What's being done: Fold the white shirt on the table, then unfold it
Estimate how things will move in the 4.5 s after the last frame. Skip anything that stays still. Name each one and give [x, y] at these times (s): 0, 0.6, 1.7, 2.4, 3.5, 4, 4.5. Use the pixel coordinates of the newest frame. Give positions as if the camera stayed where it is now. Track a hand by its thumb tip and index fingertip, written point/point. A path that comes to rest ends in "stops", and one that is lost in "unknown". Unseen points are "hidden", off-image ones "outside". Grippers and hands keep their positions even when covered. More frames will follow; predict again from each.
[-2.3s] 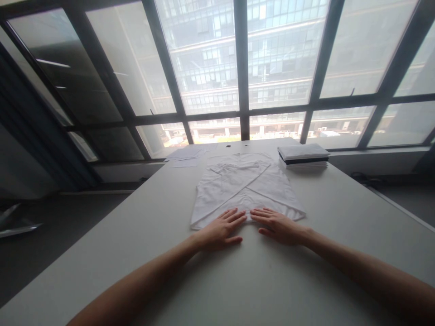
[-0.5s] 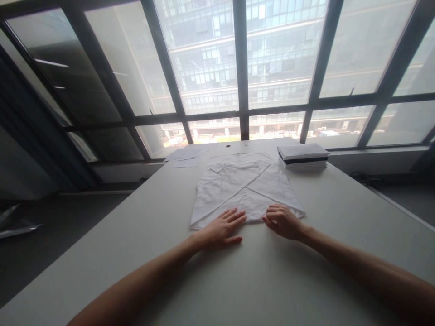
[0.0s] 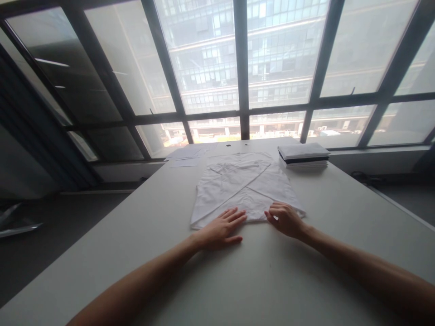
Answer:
white shirt: [245, 185] [245, 185] [254, 193] [254, 195] [255, 199] [254, 200] [251, 201]
left hand: [243, 241]/[249, 217] [243, 241]/[249, 217] [206, 199]/[209, 196] [210, 199]/[212, 200] [206, 199]/[209, 194] [200, 196]/[197, 203] [197, 197]/[199, 194]
right hand: [266, 212]/[274, 223] [265, 216]/[262, 220] [267, 212]/[282, 222] [280, 208]/[283, 216] [291, 198]/[297, 205] [290, 203]/[296, 206] [287, 203]/[292, 207]

